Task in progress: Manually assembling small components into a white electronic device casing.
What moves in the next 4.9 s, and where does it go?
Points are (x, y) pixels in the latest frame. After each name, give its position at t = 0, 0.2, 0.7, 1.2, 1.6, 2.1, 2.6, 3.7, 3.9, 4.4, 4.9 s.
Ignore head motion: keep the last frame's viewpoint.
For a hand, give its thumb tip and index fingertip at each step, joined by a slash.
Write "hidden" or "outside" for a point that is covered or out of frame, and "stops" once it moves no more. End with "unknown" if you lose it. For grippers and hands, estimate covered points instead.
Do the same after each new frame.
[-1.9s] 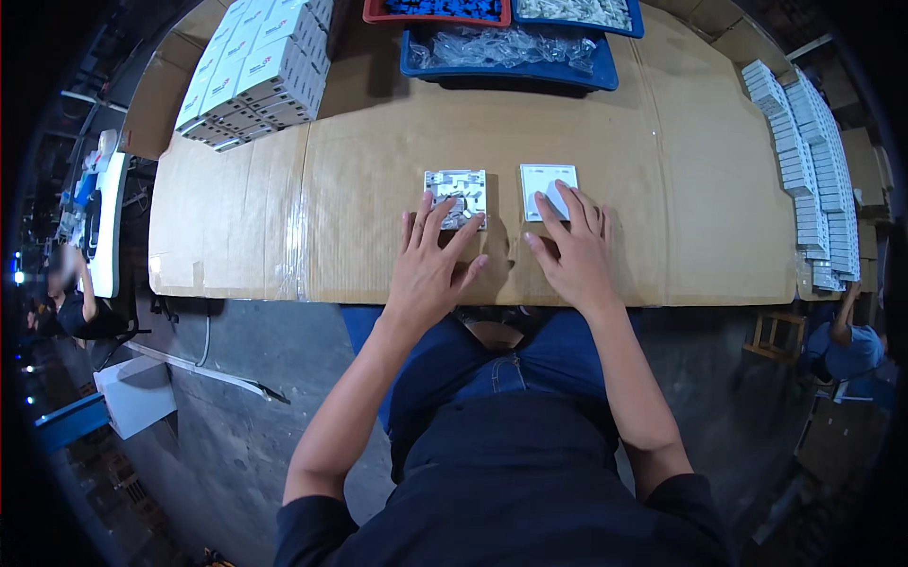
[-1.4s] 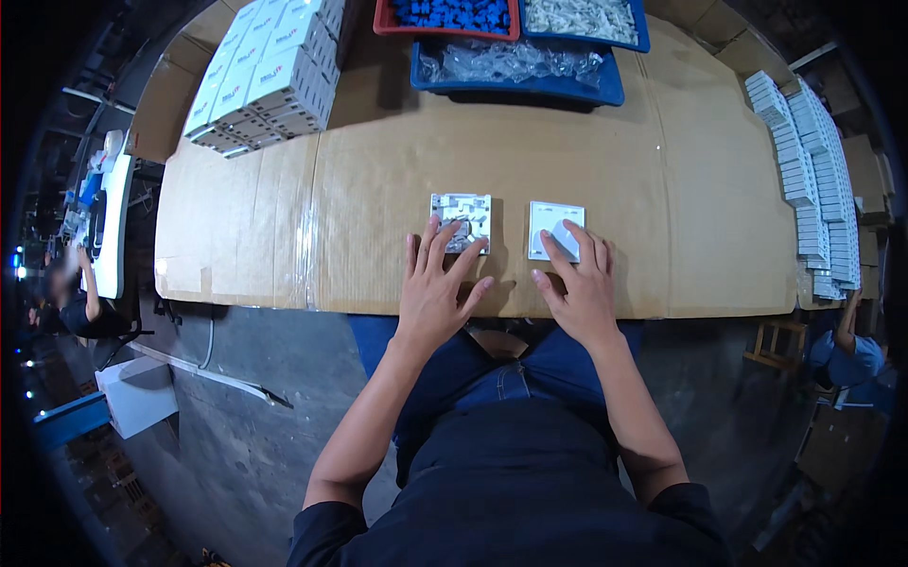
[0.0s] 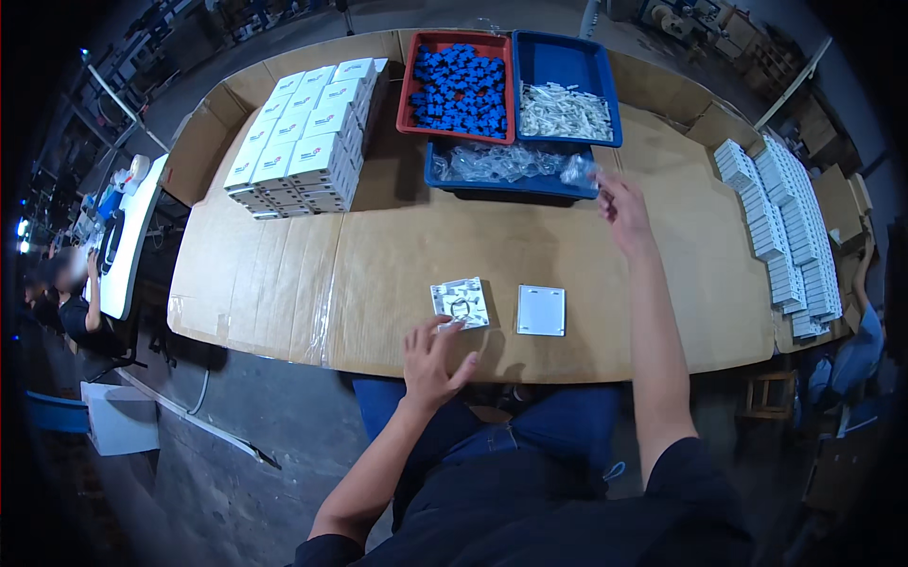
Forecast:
small clear zip bag: (577, 173) (559, 256) (517, 322) (512, 331) (526, 324) (508, 319) (502, 321) (502, 328) (505, 332) (509, 336) (505, 355)
left hand: (475, 353)/(459, 323) (481, 328)/(478, 309) (501, 319)/(507, 323) (490, 320)/(497, 334) (506, 337)/(514, 335) (501, 339)/(499, 335) (504, 347)/(505, 339) (495, 326)/(500, 327) (490, 327)/(496, 327) (509, 353)/(499, 309) (507, 370)/(511, 341)
right hand: (601, 179)/(595, 181) (587, 254)/(574, 256) (554, 311)/(541, 312) (540, 315)/(521, 324) (555, 312)/(535, 320) (523, 335)/(526, 325) (518, 333)/(512, 330) (518, 340)/(516, 327) (521, 332)/(519, 317) (524, 335)/(522, 312) (516, 350)/(512, 324)

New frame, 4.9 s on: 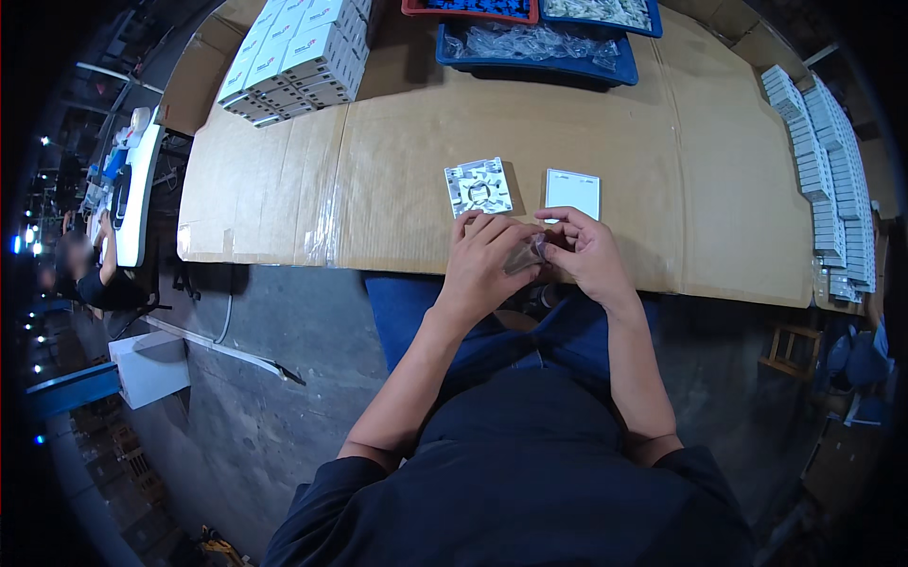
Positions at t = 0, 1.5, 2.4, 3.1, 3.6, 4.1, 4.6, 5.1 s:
small clear zip bag: (526, 251) (545, 259) (532, 252) (538, 242) (538, 237) (528, 249) (539, 228) (538, 224)
small metal screw: hidden hidden hidden hidden outside outside (554, 203) hidden
left hand: (528, 269)/(533, 234) (536, 261)/(551, 266) (526, 219)/(554, 256) (533, 214)/(552, 251) (535, 209)/(554, 243) (527, 220)/(550, 251) (530, 194)/(565, 227) (532, 196)/(559, 221)
right hand: (540, 245)/(535, 215) (557, 238)/(517, 244) (620, 12)/(620, 15) outside outside outside (561, 191)/(563, 190) (547, 196)/(531, 196)

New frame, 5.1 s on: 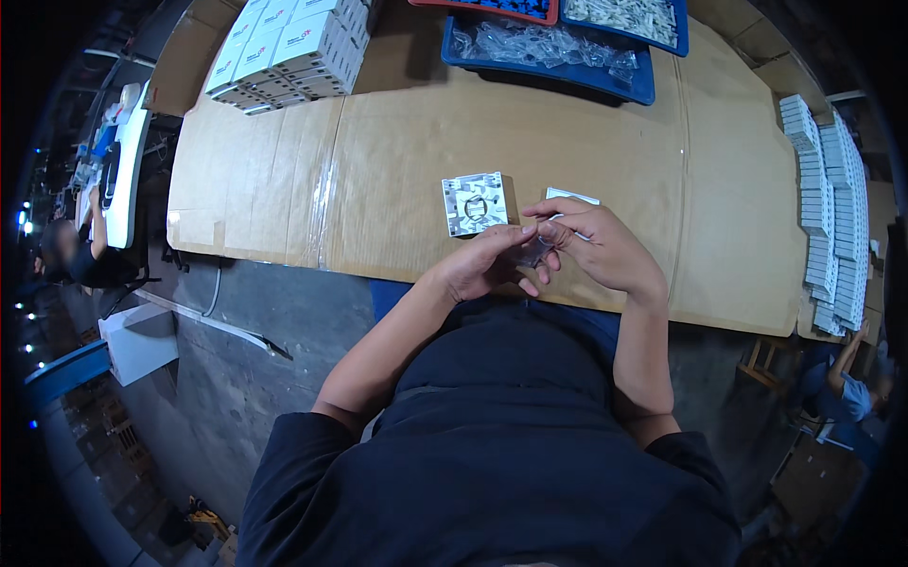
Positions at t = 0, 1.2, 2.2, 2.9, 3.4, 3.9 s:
small clear zip bag: (533, 248) (531, 257) (534, 252) (534, 242) (539, 206) (536, 210)
white plastic wall plug: hidden hidden hidden (651, 21) (568, 172) (543, 193)
left hand: (530, 222)/(554, 246) (533, 223)/(563, 259) (538, 220)/(564, 254) (526, 210)/(563, 234) (523, 181)/(569, 189) (526, 181)/(564, 198)
right hand: (546, 225)/(529, 220) (626, 41)/(623, 34) outside (669, 28)/(663, 15) (581, 173)/(584, 158) (557, 195)/(556, 183)

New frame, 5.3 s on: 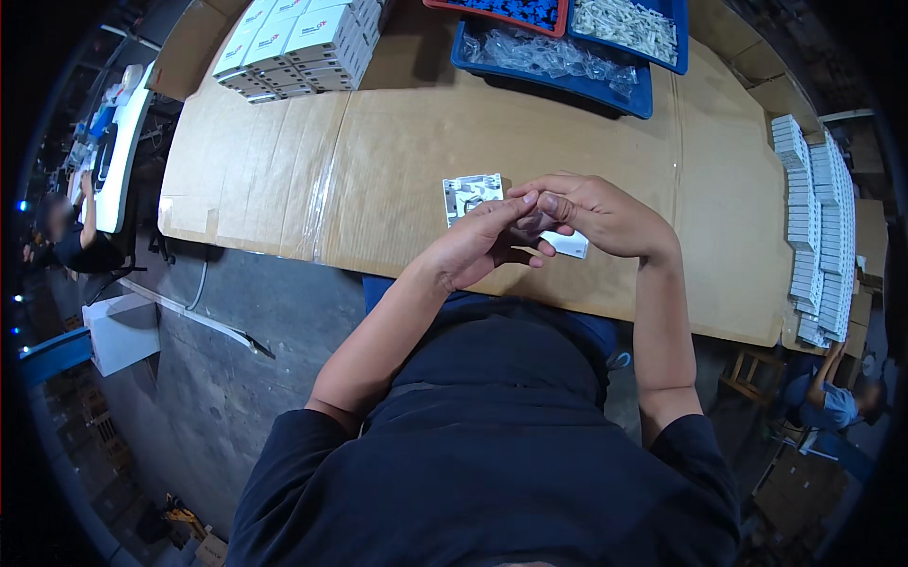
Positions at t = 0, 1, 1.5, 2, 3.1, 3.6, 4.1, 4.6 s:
small clear zip bag: (528, 227) (517, 232) (514, 256) (519, 254) (516, 217) (515, 224) stops
small metal screw: hidden hidden hidden (654, 7) (517, 201) hidden hidden hidden
left hand: (524, 193)/(551, 212) (505, 202)/(542, 226) (511, 227)/(537, 257) (514, 226)/(542, 256) (500, 191)/(534, 204) (508, 202)/(533, 221) (503, 201)/(528, 215) (508, 201)/(533, 213)
right hand: (539, 200)/(514, 199) (603, 75)/(593, 78) (639, 19)/(638, 16) (654, 8)/(654, 9) (532, 202)/(529, 197) (526, 219)/(517, 213) (523, 211)/(508, 221) (531, 200)/(508, 215)

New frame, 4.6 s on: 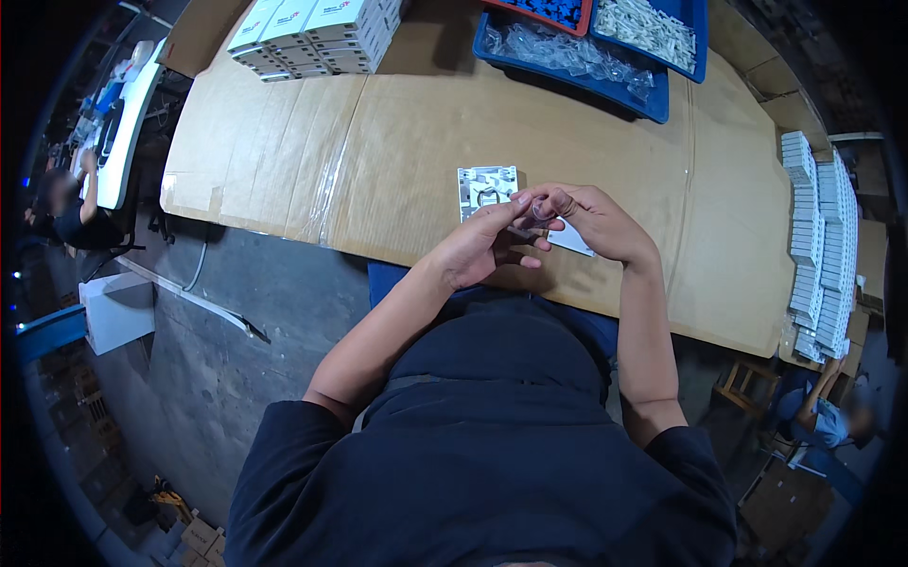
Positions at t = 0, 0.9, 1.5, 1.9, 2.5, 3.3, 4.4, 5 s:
small clear zip bag: (528, 223) (523, 220) (535, 248) (537, 251) (538, 249) (540, 220) (541, 224) (528, 229)
white plastic wall plug: hidden hidden hidden hidden (681, 18) (602, 172) hidden hidden
left hand: (524, 195)/(547, 208) (510, 196)/(538, 213) (529, 220)/(557, 250) (533, 222)/(560, 249) (535, 223)/(564, 249) (528, 189)/(565, 218) (535, 205)/(557, 220) (527, 204)/(547, 227)
right hand: (548, 195)/(523, 208) (539, 193)/(527, 201) (669, 32)/(666, 27) (677, 23)/(673, 18) (672, 12)/(675, 10) (615, 174)/(614, 162) (549, 213)/(537, 216) (541, 229)/(534, 230)

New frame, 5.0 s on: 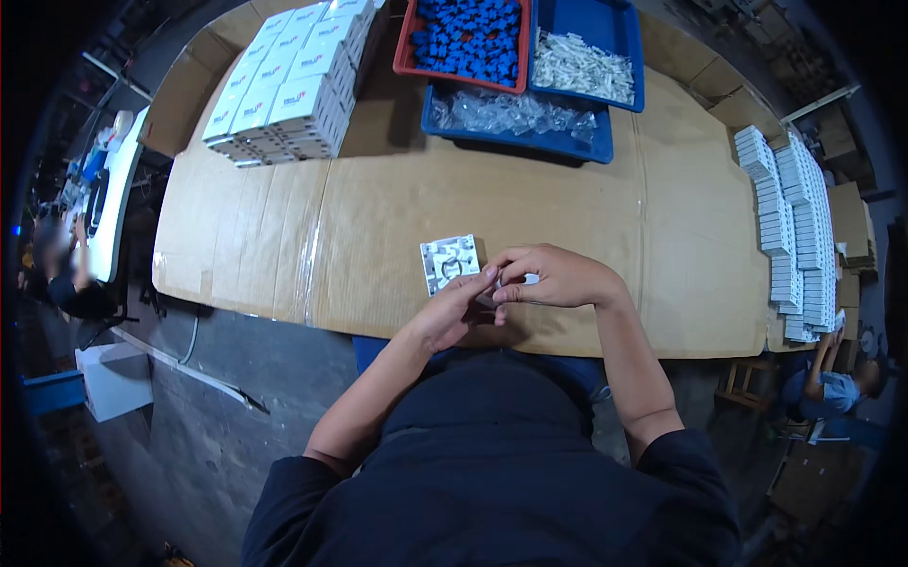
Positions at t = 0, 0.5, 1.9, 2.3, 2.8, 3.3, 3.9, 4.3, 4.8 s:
small clear zip bag: (492, 291) (503, 307) (497, 297) (499, 307) (493, 309) (518, 323) (508, 325) (505, 329) (522, 306)
thin clear splice sleeve: hidden hidden (613, 96) (620, 152) (576, 260) (553, 311) (511, 300) hidden hidden
left hand: (487, 268)/(510, 286) (494, 281)/(524, 304) (490, 275)/(521, 288) (485, 285)/(525, 294) (463, 291)/(517, 278) (496, 305)/(539, 298) (502, 313)/(527, 306) (494, 313)/(521, 315) (512, 317)/(523, 313)
right hand: (501, 291)/(497, 291) (571, 82)/(572, 79) (618, 126)/(606, 113) (624, 192)/(611, 174) (597, 283)/(593, 263) (590, 317)/(589, 310) (527, 324)/(521, 317) (524, 342)/(521, 333) (525, 303)/(527, 280)

